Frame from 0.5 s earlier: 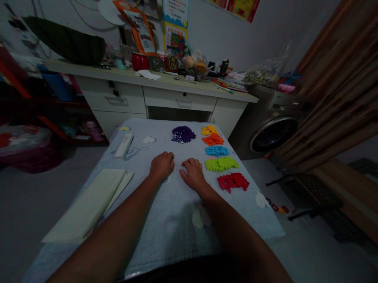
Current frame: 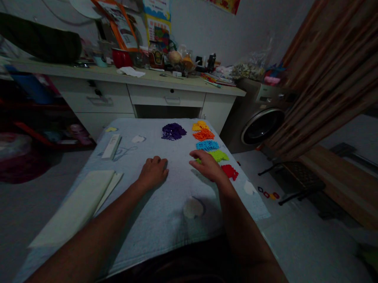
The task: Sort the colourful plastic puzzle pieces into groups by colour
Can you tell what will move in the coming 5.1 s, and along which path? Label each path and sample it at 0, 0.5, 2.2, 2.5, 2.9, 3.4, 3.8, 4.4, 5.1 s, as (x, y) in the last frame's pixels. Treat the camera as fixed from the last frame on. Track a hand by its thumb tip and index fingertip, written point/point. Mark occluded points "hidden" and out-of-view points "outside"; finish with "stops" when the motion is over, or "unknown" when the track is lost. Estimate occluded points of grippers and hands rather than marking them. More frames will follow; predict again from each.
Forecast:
red puzzle pieces: (229, 171) (217, 174) (161, 163) (166, 160) (169, 162) (170, 162) (169, 162) (164, 157) (164, 157)
lime green puzzle pieces: (217, 156) (217, 156) (217, 156) (217, 156) (217, 156) (208, 159) (204, 159) (202, 162) (193, 162)
left hand: (167, 170)/(166, 163) (203, 194)/(204, 176) (161, 161)/(150, 150) (159, 164)/(152, 150) (165, 166)/(155, 152) (158, 168)/(159, 153) (164, 165)/(157, 151) (184, 179)/(184, 162) (189, 181)/(183, 157)
right hand: (191, 162)/(189, 156) (222, 166)/(225, 163) (169, 169)/(171, 158) (179, 157)/(178, 155) (183, 152)/(182, 145) (216, 149)/(223, 149) (206, 153)/(214, 148) (207, 152)/(215, 151) (192, 153)/(195, 150)

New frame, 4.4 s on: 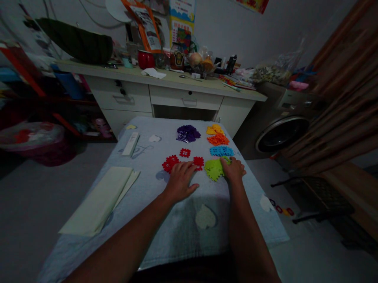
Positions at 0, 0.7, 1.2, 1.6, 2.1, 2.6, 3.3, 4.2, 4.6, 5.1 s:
red puzzle pieces: (183, 162) (183, 162) (183, 162) (183, 162) (180, 165) (179, 165) (170, 167) stops
lime green puzzle pieces: (216, 168) (206, 168) (186, 158) (179, 154) (178, 153) (178, 158) (184, 162) (191, 162) (189, 162) (182, 167)
blue puzzle pieces: (221, 151) (221, 151) (221, 151) (221, 151) (221, 151) (221, 151) (221, 151) (217, 151) (214, 151) (206, 151)
left hand: (197, 185)/(198, 167) (201, 187)/(198, 162) (193, 173)/(186, 153) (172, 161)/(170, 152) (174, 164)/(173, 155) (177, 166)/(177, 159) (199, 206)/(198, 189) (183, 176)/(182, 167) (172, 164)/(168, 157) (174, 164)/(171, 158)
right hand: (222, 158)/(230, 158) (206, 159)/(209, 155) (190, 151)/(188, 147) (191, 154)/(189, 149) (192, 159)/(189, 152) (193, 156)/(190, 151) (204, 149)/(202, 149) (215, 150)/(223, 146) (210, 149)/(215, 144) (205, 150)/(209, 146)

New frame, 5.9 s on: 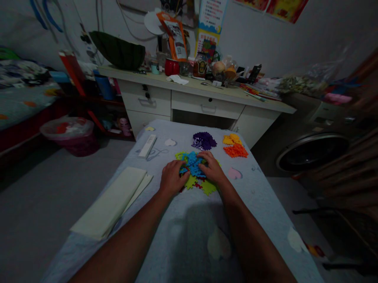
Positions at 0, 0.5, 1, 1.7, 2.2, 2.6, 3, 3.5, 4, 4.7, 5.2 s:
lime green puzzle pieces: (202, 186) (202, 186) (202, 186) (202, 186) (202, 186) (201, 177) (208, 195) stops
blue puzzle pieces: (194, 165) (191, 168) (202, 175) (201, 180) (204, 181) (206, 183) (207, 182) (221, 179) stops
orange puzzle pieces: (236, 151) (236, 151) (236, 151) (236, 151) (236, 151) (236, 151) (236, 151) (230, 150) (231, 151) (218, 155) (206, 166)
left hand: (188, 172)/(186, 164) (182, 166)/(182, 159) (182, 169)/(181, 163) (174, 162)/(177, 155) (175, 164)/(179, 159) (172, 162)/(176, 156) (170, 162)/(171, 155) (188, 170)/(189, 168) (189, 169)/(188, 168) (188, 169)/(188, 168) (190, 169)/(188, 162)
right hand: (200, 164)/(197, 159) (193, 171)/(191, 163) (211, 168)/(204, 160) (205, 171)/(199, 165) (211, 168)/(209, 158) (213, 169)/(211, 162) (208, 180)/(205, 173) (229, 151)/(231, 150) (228, 151)/(234, 148) (215, 162)/(218, 154) (219, 157)/(222, 152)

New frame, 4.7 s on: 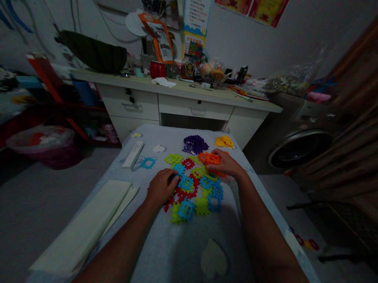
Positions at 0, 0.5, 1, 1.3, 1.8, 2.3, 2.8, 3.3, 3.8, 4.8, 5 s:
orange puzzle pieces: (210, 159) (198, 171) (193, 180) (193, 181) (194, 177) (194, 180) (193, 189) (199, 188) stops
purple puzzle pieces: (195, 145) (195, 145) (195, 145) (195, 145) (195, 145) (195, 145) (195, 145) (193, 145) (192, 144) (181, 176) (181, 176)
left hand: (177, 177)/(178, 176) (179, 178)/(177, 169) (178, 177)/(179, 174) (185, 184)/(182, 173) (180, 181)/(181, 178) (159, 167)/(156, 162) (166, 172)/(162, 169) (171, 172)/(170, 166) (169, 170)/(166, 166) (169, 168)/(168, 167) (173, 170)/(170, 167)
right hand: (207, 167)/(210, 158) (211, 161)/(214, 156) (202, 170)/(197, 165) (194, 175)/(191, 161) (203, 179)/(200, 175) (201, 173)/(198, 164) (196, 186)/(198, 183) (197, 145)/(201, 139) (187, 143)/(194, 136) (186, 145)/(191, 137) (182, 151)/(188, 139)

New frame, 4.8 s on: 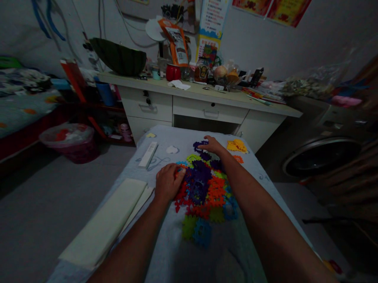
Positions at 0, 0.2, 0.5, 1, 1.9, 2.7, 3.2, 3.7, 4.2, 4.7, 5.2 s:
purple puzzle pieces: (200, 178) (200, 178) (200, 178) (200, 182) (194, 184) (200, 180) (197, 183) stops
yellow puzzle pieces: (237, 145) (237, 145) (237, 145) (237, 145) (237, 145) (236, 145) (232, 143) (227, 156) (215, 171) stops
left hand: (184, 170)/(182, 169) (187, 173)/(184, 169) (186, 174)/(183, 170) (194, 181)/(192, 171) (184, 174)/(182, 163) (193, 177)/(190, 167) stops
right hand: (198, 148)/(203, 140) (194, 153)/(200, 142) (202, 158)/(201, 149) (215, 170)/(214, 160) (212, 184)/(207, 179) (236, 146)/(242, 141) (226, 147)/(235, 139) (224, 163)/(222, 152) (225, 145)/(237, 139) (228, 147)/(230, 144) (231, 152)/(229, 149)

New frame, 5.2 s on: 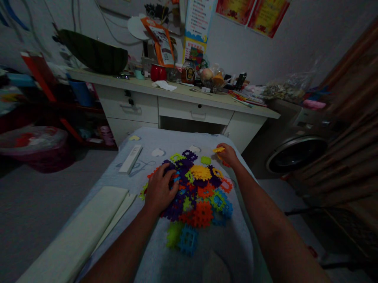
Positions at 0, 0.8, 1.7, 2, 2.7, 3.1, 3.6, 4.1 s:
purple puzzle pieces: (183, 187) (183, 187) (176, 213) (177, 215) (180, 211) (185, 194) (176, 198) (172, 194)
yellow puzzle pieces: (200, 172) (200, 172) (186, 193) (183, 201) (187, 195) (195, 194) (177, 182) (179, 180)
small bunch of yellow puzzle pieces: (219, 149) (184, 183) hidden hidden hidden hidden hidden hidden
single orange puzzle piece: hidden (225, 163) (197, 174) (199, 178) (194, 198) hidden hidden hidden
left hand: (176, 181)/(175, 173) (173, 178)/(175, 173) (182, 189)/(185, 175) (177, 185)/(179, 167) (180, 231)/(176, 184) (189, 213)/(187, 178) (170, 192)/(169, 169) (178, 186)/(167, 165)
right hand: (218, 152)/(216, 150) (224, 165)/(226, 159) (196, 183)/(191, 168) (194, 185)/(195, 179) (204, 185)/(209, 177) (204, 181)/(204, 173) (200, 161)/(197, 159) (192, 163)/(192, 163)

